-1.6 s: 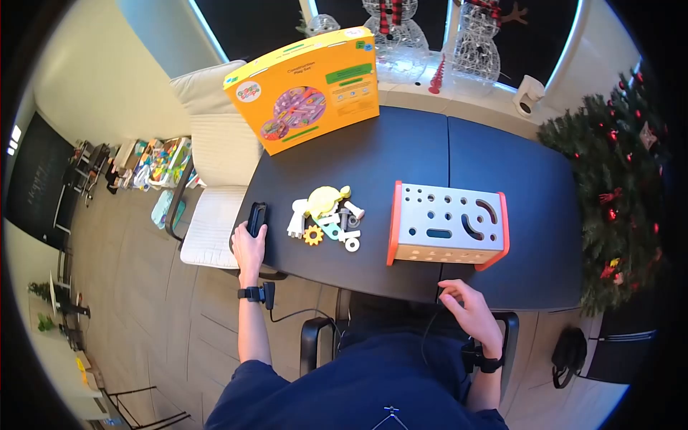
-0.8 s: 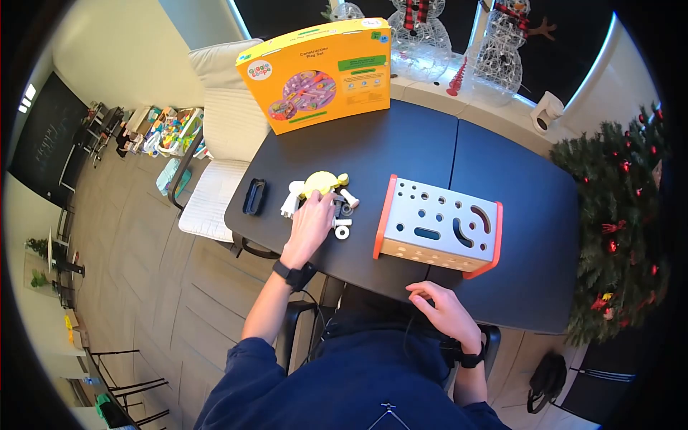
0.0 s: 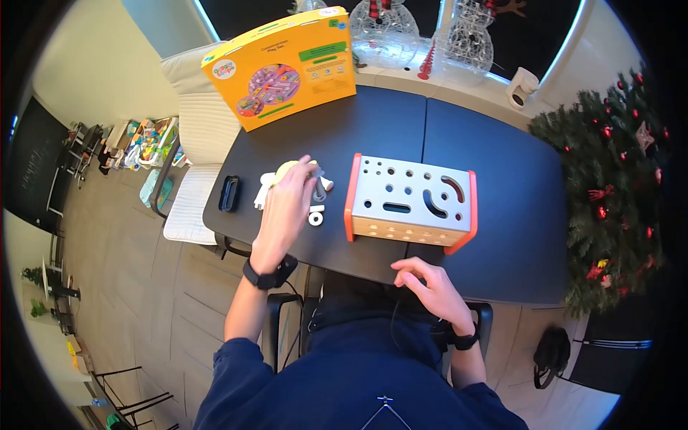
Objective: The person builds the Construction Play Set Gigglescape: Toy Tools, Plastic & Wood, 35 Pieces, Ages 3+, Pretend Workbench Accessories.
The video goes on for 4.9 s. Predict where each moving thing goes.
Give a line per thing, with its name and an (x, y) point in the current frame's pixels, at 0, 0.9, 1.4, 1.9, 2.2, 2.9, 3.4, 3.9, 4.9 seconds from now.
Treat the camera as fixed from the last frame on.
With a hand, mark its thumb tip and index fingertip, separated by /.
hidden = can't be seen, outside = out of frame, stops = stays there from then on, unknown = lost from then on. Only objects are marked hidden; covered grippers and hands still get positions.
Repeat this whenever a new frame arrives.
wooden toy toolbox with red ends: (411, 201) (411, 201) (411, 201) (409, 199) (417, 207) (404, 233) (407, 228) (401, 231) (400, 230)
gray toy bolt: (318, 185) (424, 248) (424, 240) (423, 234) (451, 234) (425, 252) (420, 253) stops
left hand: (315, 185)/(314, 173) (402, 279)/(411, 269) (401, 289)/(409, 283) (394, 288)/(402, 285) (381, 272)/(390, 265) (375, 261)/(374, 222) (369, 240)/(371, 217) (320, 202)/(313, 194) (393, 250)/(400, 238)
right hand: (402, 275)/(394, 265) (426, 262)/(431, 248) (429, 247)/(440, 221) (420, 240)/(438, 216) (446, 238)/(465, 223) (448, 247)/(440, 248) (437, 249)/(428, 254) (436, 250)/(429, 251) (431, 257)/(431, 251)

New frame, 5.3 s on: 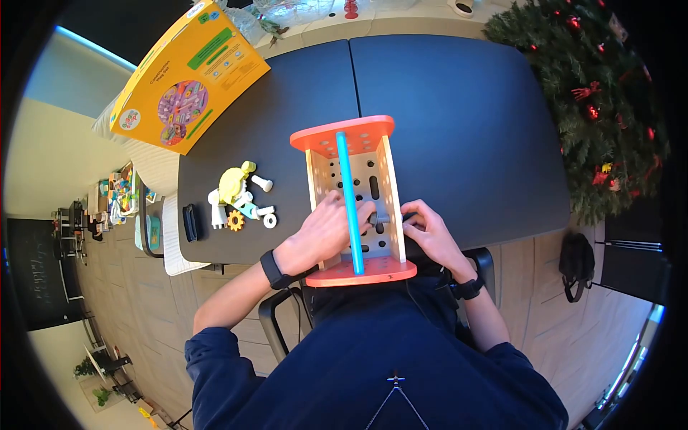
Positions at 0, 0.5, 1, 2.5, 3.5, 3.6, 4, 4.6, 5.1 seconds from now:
gray toy bolt: (382, 218) (385, 218) (400, 216) (401, 223) stops
left hand: (367, 230)/(365, 216) (372, 229)/(363, 217) (378, 227)/(368, 216) (381, 231)/(375, 216) stops
right hand: (401, 227)/(401, 214) (402, 224)/(401, 212) (407, 216)/(404, 210) (407, 221)/(408, 220) (404, 222)/(404, 220) (403, 217)/(401, 221) (403, 220)/(401, 216) (406, 217)/(401, 220) (404, 213)/(401, 221)

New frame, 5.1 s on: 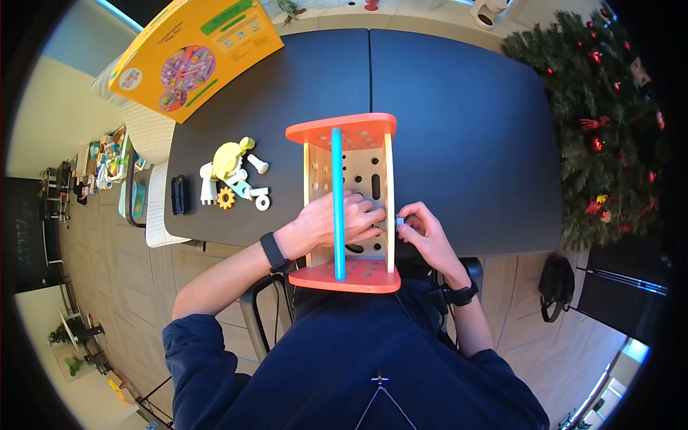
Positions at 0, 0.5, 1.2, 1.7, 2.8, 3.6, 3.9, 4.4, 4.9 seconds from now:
wooden toy toolbox with red ends: (347, 202) (346, 202) (347, 202) (349, 203) (351, 202) (349, 202) (338, 198) (355, 163) (356, 156)
gray toy bolt: (399, 223) (398, 224) (397, 222) (398, 223) hidden hidden hidden (411, 182) (395, 189)
left hand: (378, 231)/(370, 215) (375, 231)/(374, 213) (376, 231)/(370, 215) (379, 231)/(371, 216) (379, 230)/(374, 215) (380, 231)/(378, 215) (371, 227)/(370, 206) (250, 200)/(255, 187) (235, 211)/(231, 200)
right hand: (405, 214)/(399, 221) (404, 221)/(401, 217) (399, 225)/(400, 223) (399, 213)/(398, 229) (396, 214)/(398, 217) (385, 235)/(393, 204) (377, 230)/(387, 196) (404, 208)/(402, 161) (393, 197)/(367, 185)

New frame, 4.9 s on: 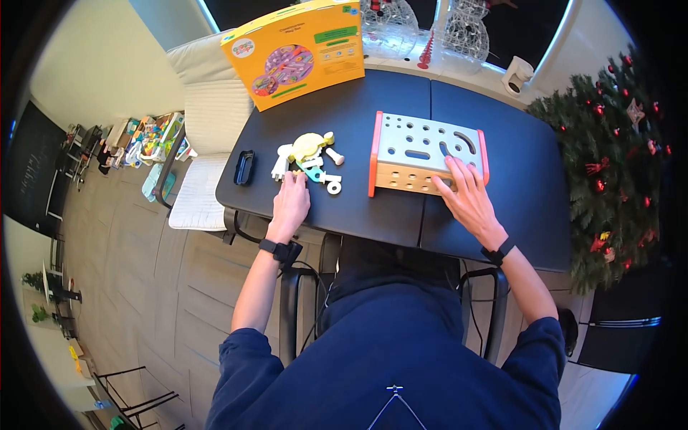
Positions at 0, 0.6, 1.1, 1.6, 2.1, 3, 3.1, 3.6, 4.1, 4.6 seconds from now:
gray toy bolt: (460, 173) (446, 182) stops
orange toy gear: (295, 175) (317, 183) (383, 211) (397, 215) (406, 201) (414, 195) (414, 194) (413, 193) (413, 187) (414, 180)
white toy bolt: (334, 156) (334, 156) (334, 156) (343, 159) (357, 163) (411, 192) (412, 192) (414, 191) (413, 186) (414, 183)
left hand: (304, 190)/(303, 179) (320, 190)/(310, 177) (368, 199)/(369, 193) (341, 161)/(334, 156) (361, 175)/(359, 159) (406, 209)/(414, 182) (406, 207)/(414, 180) (408, 198)/(416, 156) (409, 193)/(411, 153) (409, 187)/(412, 154)
right hand: (450, 193)/(437, 174) (431, 212)/(433, 194) (393, 212)/(391, 211) (407, 216)/(404, 216) (416, 202)/(410, 200) (411, 205)/(413, 192) (411, 203)/(415, 192) (414, 201)/(414, 189) (414, 195)/(414, 182) (418, 192)/(419, 177)

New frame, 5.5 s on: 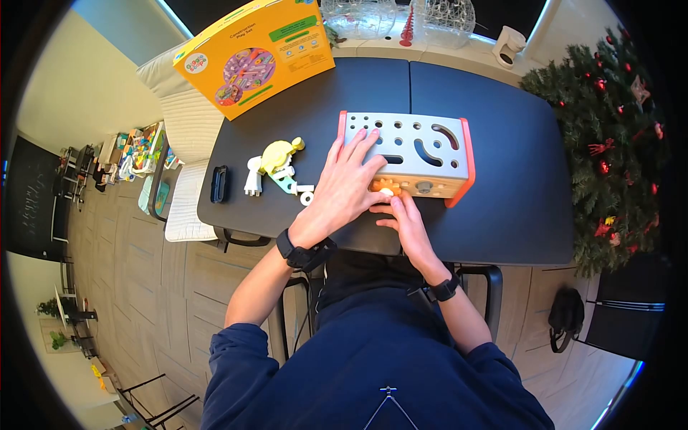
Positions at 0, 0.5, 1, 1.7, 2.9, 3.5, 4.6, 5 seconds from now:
wooden toy toolbox with red ends: (406, 157) (407, 156) (406, 154) (406, 154) (408, 155) (410, 154) (407, 158) (393, 150)
gray toy bolt: (424, 187) (424, 187) (424, 187) (424, 187) (424, 187) (434, 153) (396, 136) (396, 136)
orange toy gear: (386, 188) (385, 187) (385, 187) (385, 187) (385, 187) (396, 165) hidden hidden
white toy bolt: (387, 192) (386, 192) (386, 192) (386, 192) (386, 192) (387, 164) (334, 121) (334, 121)
white toy bolt: (304, 188) (304, 188) (304, 188) (321, 138) (337, 131) hidden (343, 178) (343, 178)
left hand: (386, 195)/(378, 167) (389, 193)/(383, 161) (295, 185)/(295, 175) (326, 146)/(316, 137) (334, 137)/(335, 122) (323, 128)/(343, 130) (314, 206)/(303, 192) (332, 210)/(318, 189)
right hand: (394, 195)/(383, 190) (401, 205)/(397, 193) (408, 228)/(402, 224) (489, 189)/(489, 173) (444, 206)/(451, 195) (469, 180)/(469, 182) (467, 143)/(469, 128) (378, 205)/(371, 189)

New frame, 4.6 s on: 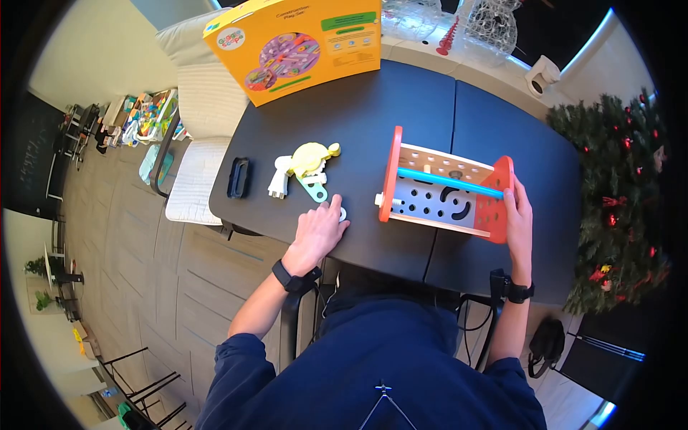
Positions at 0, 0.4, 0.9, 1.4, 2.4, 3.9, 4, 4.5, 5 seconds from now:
wooden toy toolbox with red ends: (447, 189) (447, 188) (447, 188) (447, 188) (453, 204) stops
white toy bolt: (383, 200) (383, 200) (383, 200) (383, 200) (388, 226) (381, 227) stops
white toy nut: (341, 214) (371, 229) (400, 247) (414, 207) hidden hidden hidden hidden hidden
left hand: (344, 220)/(335, 204) (377, 241)/(366, 217) (401, 260)/(396, 232) (367, 192)/(366, 192) (387, 220)/(384, 235) (377, 228)/(375, 226) (376, 224)/(373, 224) (375, 224)/(371, 231) (374, 220)/(371, 223)
right hand: (510, 190)/(513, 173) (428, 247)/(423, 229) (405, 250)/(399, 239) (417, 211)/(419, 202) (413, 221)/(417, 213) (401, 230)/(403, 221) stops

